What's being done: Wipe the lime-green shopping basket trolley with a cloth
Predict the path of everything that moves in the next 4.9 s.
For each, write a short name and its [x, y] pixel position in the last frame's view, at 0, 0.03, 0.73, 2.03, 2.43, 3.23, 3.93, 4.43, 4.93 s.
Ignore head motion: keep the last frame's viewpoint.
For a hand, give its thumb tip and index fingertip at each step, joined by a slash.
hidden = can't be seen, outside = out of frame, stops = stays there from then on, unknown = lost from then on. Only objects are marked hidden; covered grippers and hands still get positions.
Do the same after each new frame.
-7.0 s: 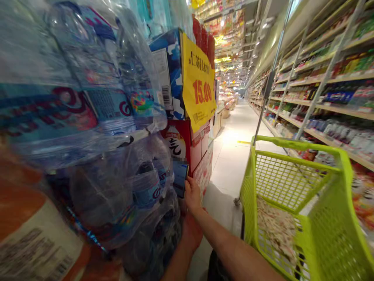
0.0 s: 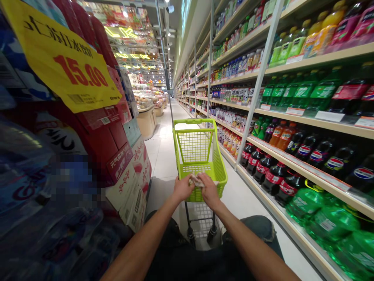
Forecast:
lime-green shopping trolley: [199, 158] [199, 158] [199, 158] [198, 158] [198, 157] [196, 156] [191, 159] [196, 154] [196, 163]
beige patterned cloth: [196, 181] [198, 178] [205, 177] [196, 185] [194, 183] [196, 183] [219, 173] [220, 175] [238, 171]
right hand: [206, 183]/[200, 174] [204, 182]/[199, 172] [215, 172]/[211, 165] [205, 191]/[199, 183] [203, 186]/[196, 180] [207, 186]/[201, 178] [223, 179]/[217, 173] [225, 180]/[219, 171] [232, 173]/[228, 164]

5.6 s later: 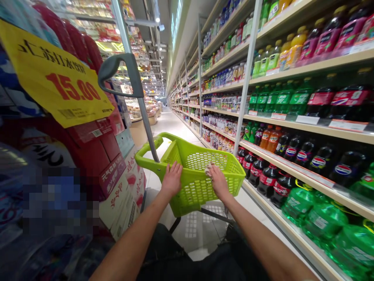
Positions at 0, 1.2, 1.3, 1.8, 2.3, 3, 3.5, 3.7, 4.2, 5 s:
beige patterned cloth: [210, 170] [172, 168] [178, 168] [180, 170] [192, 176] [203, 175] [213, 174] [230, 175] [232, 174] [141, 114]
left hand: [179, 179]/[183, 166] [176, 170]/[179, 165] [182, 172]/[184, 170] [185, 176]/[186, 173] [188, 178]/[192, 169] [170, 176]/[171, 163] [170, 175]/[170, 163] [170, 175]/[171, 163] [170, 175]/[171, 164] [144, 171]/[149, 158]
right hand: [211, 176]/[205, 169] [211, 183]/[206, 171] [209, 183]/[206, 172] [208, 190]/[204, 176] [195, 184]/[194, 169] [210, 178]/[204, 170] [220, 177]/[214, 169] [236, 180]/[229, 171] [235, 179]/[228, 169] [154, 118]/[141, 110]

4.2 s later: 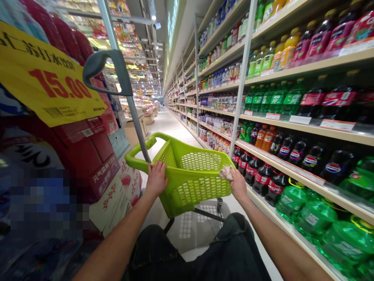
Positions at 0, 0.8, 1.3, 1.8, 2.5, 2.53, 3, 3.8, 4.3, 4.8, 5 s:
lime-green shopping trolley: [184, 172] [185, 176] [183, 176] [184, 172] [183, 170] [183, 170] [183, 170] [183, 170] [181, 167] [183, 162] [182, 160]
beige patterned cloth: [227, 173] [133, 114] [138, 145] [156, 186] [178, 186] [178, 187] [179, 187] [168, 161] [192, 165] [204, 171] [211, 182]
left hand: [165, 176]/[166, 164] [137, 172]/[142, 158] [134, 173]/[142, 158] [138, 175]/[144, 160] [173, 185]/[172, 183] [172, 186]/[173, 185] [177, 187]/[175, 183] [159, 186]/[158, 174] [168, 176]/[171, 165] [185, 178]/[188, 167] [186, 178]/[189, 166]
right hand: [229, 178]/[223, 168] [145, 118]/[132, 109] [144, 152]/[135, 150] [161, 190]/[152, 188] [175, 182]/[176, 177] [176, 181]/[177, 178] [181, 182]/[181, 180] [169, 168]/[164, 161] [193, 175]/[187, 168] [205, 182]/[199, 174] [214, 185]/[208, 178]

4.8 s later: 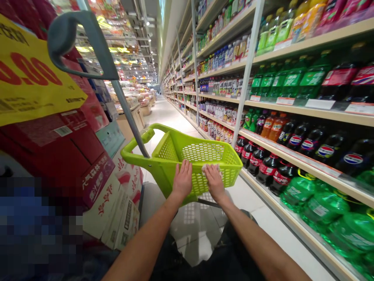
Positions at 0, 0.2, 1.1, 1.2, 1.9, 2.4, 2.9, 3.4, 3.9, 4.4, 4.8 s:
lime-green shopping trolley: [186, 160] [185, 158] [189, 153] [188, 154] [183, 156] [182, 157] [183, 159] [182, 160] [178, 162] [184, 156] [185, 156]
beige patterned cloth: [209, 168] [217, 180] [234, 169] [223, 164] [204, 166] [187, 163] [173, 174] [147, 170] [107, 80] [172, 159] [184, 161]
left hand: [189, 177]/[191, 164] [189, 177]/[192, 163] [190, 174]/[190, 161] [189, 176]/[190, 161] [175, 176]/[176, 159] [156, 178]/[155, 161] [144, 172]/[143, 154] [130, 168]/[135, 153] [131, 169]/[136, 152] [157, 168]/[161, 153] [174, 171]/[176, 158]
right hand: [210, 180]/[203, 172] [221, 183]/[214, 174] [237, 175]/[235, 164] [229, 173]/[226, 163] [206, 174]/[201, 165] [189, 176]/[182, 169] [172, 179]/[163, 177] [150, 172]/[142, 168] [118, 94]/[101, 87] [181, 164]/[174, 159] [189, 169]/[183, 163]

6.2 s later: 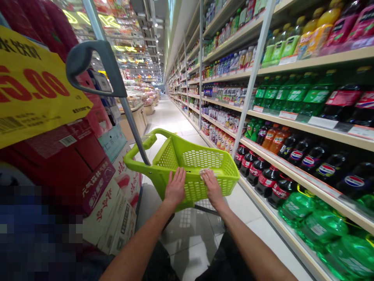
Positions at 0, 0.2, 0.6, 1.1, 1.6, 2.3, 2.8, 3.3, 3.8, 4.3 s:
lime-green shopping trolley: [184, 168] [184, 167] [185, 167] [186, 167] [189, 166] [192, 165] [190, 161] [188, 159] [181, 161] [178, 161]
beige patterned cloth: [205, 173] [222, 173] [212, 172] [203, 167] [193, 164] [185, 189] [190, 160] [189, 156] [186, 161] [189, 161]
left hand: [182, 187]/[185, 171] [179, 187]/[181, 170] [167, 183]/[166, 166] [161, 182]/[160, 165] [149, 172]/[148, 157] [158, 173]/[160, 157] [169, 167]/[168, 157] [177, 169]/[174, 160] [184, 168]/[177, 157] [181, 169]/[181, 157]
right hand: [211, 183]/[203, 175] [221, 183]/[214, 173] [215, 180]/[208, 171] [203, 174]/[198, 166] [195, 170]/[187, 163] [186, 190]/[179, 185] [194, 171]/[189, 161] [192, 164]/[182, 159] [193, 169]/[182, 162] [193, 172]/[182, 164]

